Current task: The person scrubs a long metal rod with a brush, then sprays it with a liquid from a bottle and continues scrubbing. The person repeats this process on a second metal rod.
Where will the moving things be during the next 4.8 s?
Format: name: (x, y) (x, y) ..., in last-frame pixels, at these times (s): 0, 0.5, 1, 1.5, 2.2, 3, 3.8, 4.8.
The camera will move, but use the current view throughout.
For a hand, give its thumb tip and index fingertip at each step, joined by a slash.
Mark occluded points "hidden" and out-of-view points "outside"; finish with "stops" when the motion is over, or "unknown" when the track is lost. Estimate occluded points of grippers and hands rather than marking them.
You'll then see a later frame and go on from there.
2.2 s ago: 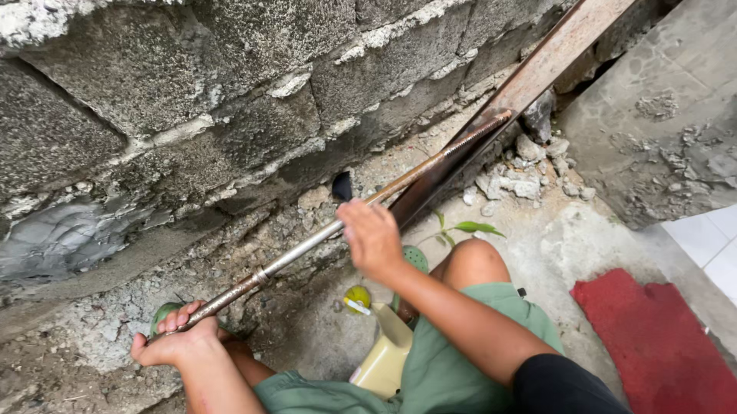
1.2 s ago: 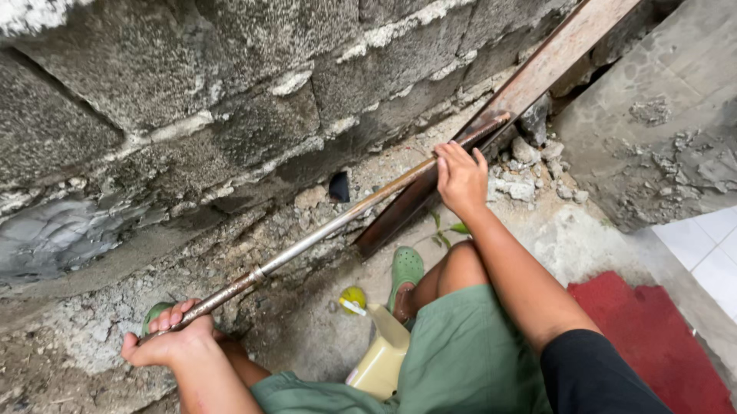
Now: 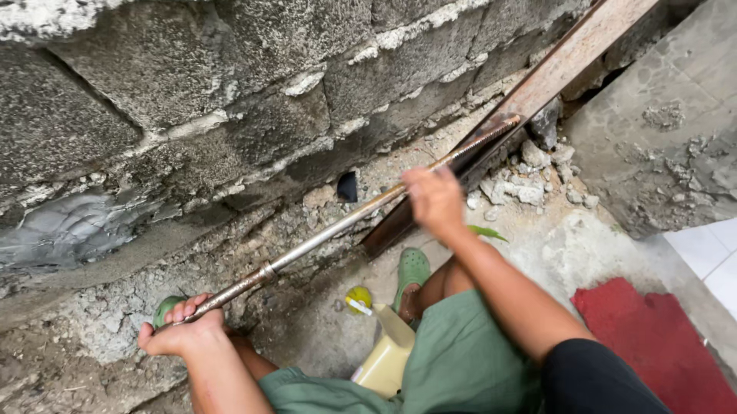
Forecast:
left hand: (138, 326)/(166, 321) (137, 327)/(163, 323) (140, 328)/(167, 323) (138, 327)/(166, 322) (139, 326)/(166, 320) (139, 326)/(164, 321) (134, 323)/(163, 320) (121, 329)/(157, 323)
right hand: (415, 180)/(402, 178) (336, 250)/(327, 234) (383, 200)/(377, 191) (441, 160)/(438, 150) (449, 157)/(445, 147) (419, 174)/(415, 170) (377, 206)/(369, 200) (410, 181)/(401, 172)

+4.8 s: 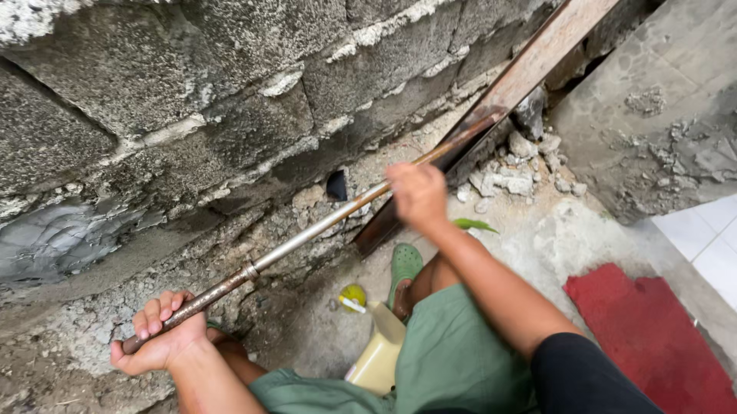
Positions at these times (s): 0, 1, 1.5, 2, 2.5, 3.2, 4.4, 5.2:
left hand: (107, 342)/(144, 335) (113, 347)/(147, 329) (126, 338)/(151, 325) (109, 351)/(152, 332) (118, 333)/(153, 334) (144, 319)/(158, 330) stops
right hand: (395, 179)/(385, 170) (375, 190)/(364, 187) (421, 160)/(413, 154) (339, 222)/(331, 211) (403, 174)/(397, 171) (401, 174)/(395, 169) (376, 196)/(371, 178) (370, 200)/(366, 183)

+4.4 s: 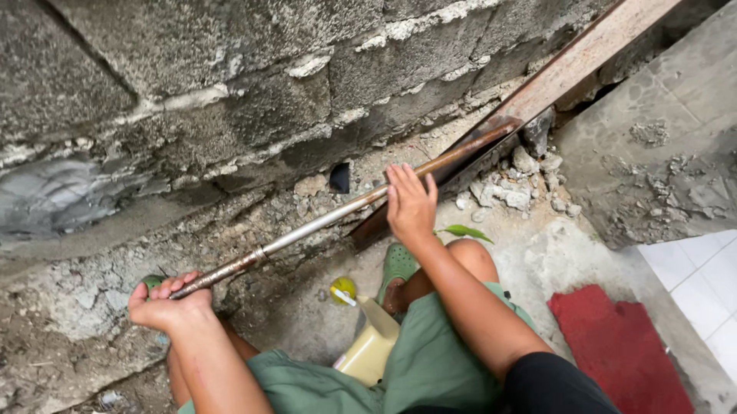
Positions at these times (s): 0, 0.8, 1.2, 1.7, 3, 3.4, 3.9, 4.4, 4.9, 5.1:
right hand: (390, 189)/(386, 170) (383, 192)/(380, 175) (373, 204)/(367, 185) (382, 199)/(380, 180) (368, 209)/(367, 186) (361, 216)/(359, 192) (367, 214)/(363, 190) (380, 190)/(378, 171) (389, 188)/(390, 165) (372, 217)/(368, 192)

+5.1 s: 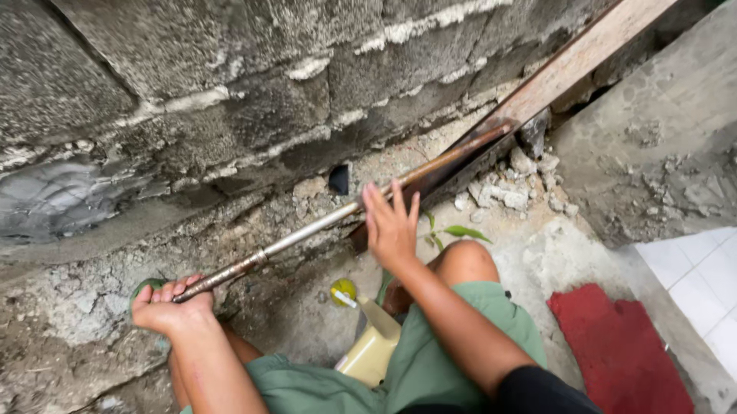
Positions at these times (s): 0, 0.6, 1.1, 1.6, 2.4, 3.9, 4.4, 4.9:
left hand: (145, 288)/(158, 302) (144, 290)/(156, 301) (136, 294)/(154, 303) (122, 295)/(146, 308) (123, 292)/(146, 301) (126, 288)/(147, 296) (133, 285)/(145, 293) (137, 279)/(147, 287)
right hand: (368, 216)/(364, 191) (432, 163)/(429, 148) (451, 157)/(448, 145) (389, 205)/(385, 178) (449, 150)/(446, 140) (462, 137)/(458, 131) (415, 168)/(410, 155) (350, 214)/(342, 197)

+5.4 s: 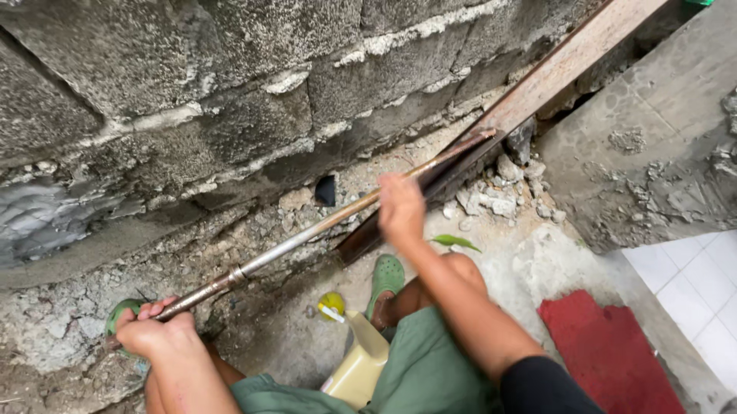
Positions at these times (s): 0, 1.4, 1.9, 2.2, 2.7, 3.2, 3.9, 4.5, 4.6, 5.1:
left hand: (125, 307)/(134, 315) (137, 313)/(138, 311) (142, 309)/(144, 309) (141, 306)/(148, 311) (141, 305)/(149, 310) (142, 306)/(146, 311) (117, 316)/(122, 320) (76, 370)/(108, 334) (108, 359)/(129, 331) (310, 232)/(308, 228)
right hand: (386, 189)/(381, 180) (318, 242)/(312, 227) (391, 186)/(387, 175) (318, 240)/(309, 224) (319, 241)/(312, 224) (419, 162)/(417, 155) (351, 224)/(318, 228) (336, 220)/(314, 221) (334, 220)/(315, 222) (333, 227)/(313, 225)

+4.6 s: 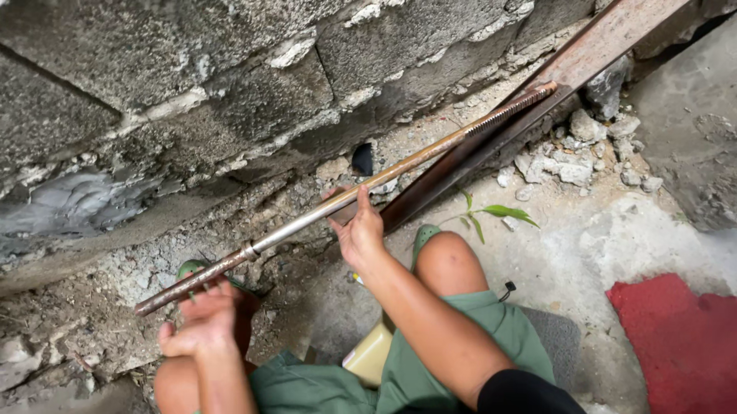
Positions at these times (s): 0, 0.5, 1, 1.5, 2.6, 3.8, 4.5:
long rusty metal rod: (352, 193) (353, 196) (354, 199) (357, 198) (364, 201) (377, 216) (355, 229)
black sandpaper sheet: (363, 160) (363, 160) (367, 162) (352, 184) (175, 365) (190, 372) (190, 372)
worn brown sandpaper piece: (342, 210) (335, 219) (334, 223) (339, 222) (362, 212) (383, 225) (377, 226)
left hand: (171, 312)/(186, 289) (348, 197)/(347, 192) (387, 182)/(379, 169) (366, 208)/(360, 190) (227, 373)/(188, 360) (270, 394)/(242, 380) (301, 286)/(273, 289)
right hand: (365, 188)/(345, 190) (359, 198)/(339, 196) (362, 202)/(339, 198) (364, 197)/(340, 196) (383, 188)/(358, 191) (400, 199)/(376, 205) (390, 202)/(372, 204)

